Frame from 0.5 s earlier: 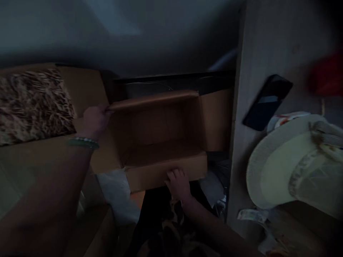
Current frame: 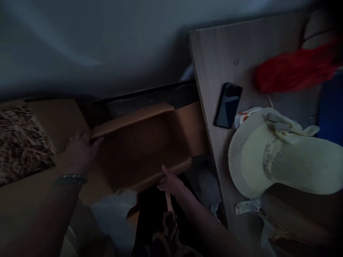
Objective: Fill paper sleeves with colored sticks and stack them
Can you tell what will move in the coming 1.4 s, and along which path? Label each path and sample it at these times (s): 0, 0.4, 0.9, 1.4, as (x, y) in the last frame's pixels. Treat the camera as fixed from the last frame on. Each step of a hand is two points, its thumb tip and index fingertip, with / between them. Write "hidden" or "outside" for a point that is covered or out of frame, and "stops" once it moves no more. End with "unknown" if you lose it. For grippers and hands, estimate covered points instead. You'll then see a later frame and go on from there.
open brown cardboard box: (142, 150) (143, 148) (158, 144) (152, 141)
right hand: (161, 167)/(162, 172) (162, 165)/(163, 161) (170, 161)/(170, 160) (165, 160)/(165, 160)

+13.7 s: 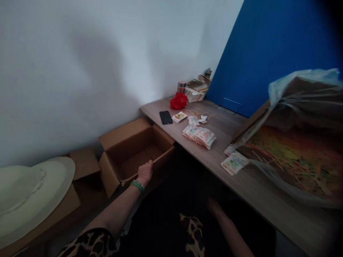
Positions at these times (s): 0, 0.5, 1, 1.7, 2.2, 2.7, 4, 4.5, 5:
open brown cardboard box: (137, 153) (139, 155) (139, 153) (138, 153) (137, 155) (136, 149) (134, 146) stops
left hand: (149, 168)/(150, 166) (149, 172)/(149, 171) (150, 171)/(151, 171) (130, 186)/(128, 185) (144, 178)/(146, 167) (158, 166)/(157, 159) (196, 128)/(190, 127) unknown

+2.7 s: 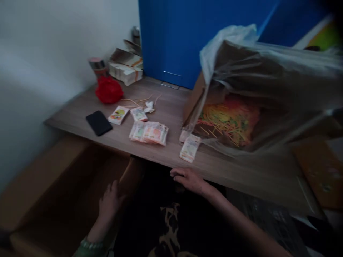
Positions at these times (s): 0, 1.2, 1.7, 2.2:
stack of filled paper sleeves: (149, 133) (149, 133) (150, 136) (151, 140)
left hand: (122, 191)/(118, 181) (145, 130)/(139, 130) unknown
right hand: (177, 178)/(171, 179) (185, 148)/(182, 146) unknown

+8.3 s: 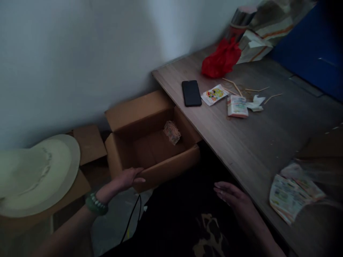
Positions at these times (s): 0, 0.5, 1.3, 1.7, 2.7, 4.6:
open brown cardboard box: (152, 144) (150, 150) (164, 152) (164, 152) (164, 152) hidden
printed paper sleeve: (289, 197) (289, 197) (287, 194) (301, 180) outside outside
left hand: (144, 178)/(143, 173) (135, 181)/(136, 177) (290, 194)/(269, 176) (285, 187)/(275, 183) outside outside
right hand: (219, 191)/(218, 184) (243, 218)/(238, 205) (306, 251)/(295, 242) outside outside outside

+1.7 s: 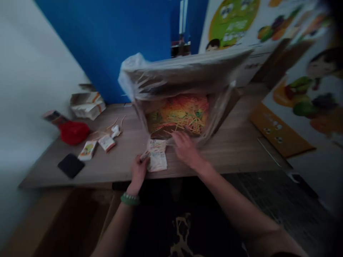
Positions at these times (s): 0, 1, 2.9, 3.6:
printed paper sleeve: (146, 155) (158, 154) (158, 138) (170, 144)
small bunch of colored sticks: hidden hidden (182, 114) (170, 129)
left hand: (145, 165)/(145, 165) (164, 154)/(165, 154) (161, 135)/(161, 136) (171, 141)/(174, 142)
right hand: (173, 151)/(165, 144) (186, 138)/(182, 140) (179, 118)/(178, 120) (173, 130)/(170, 127)

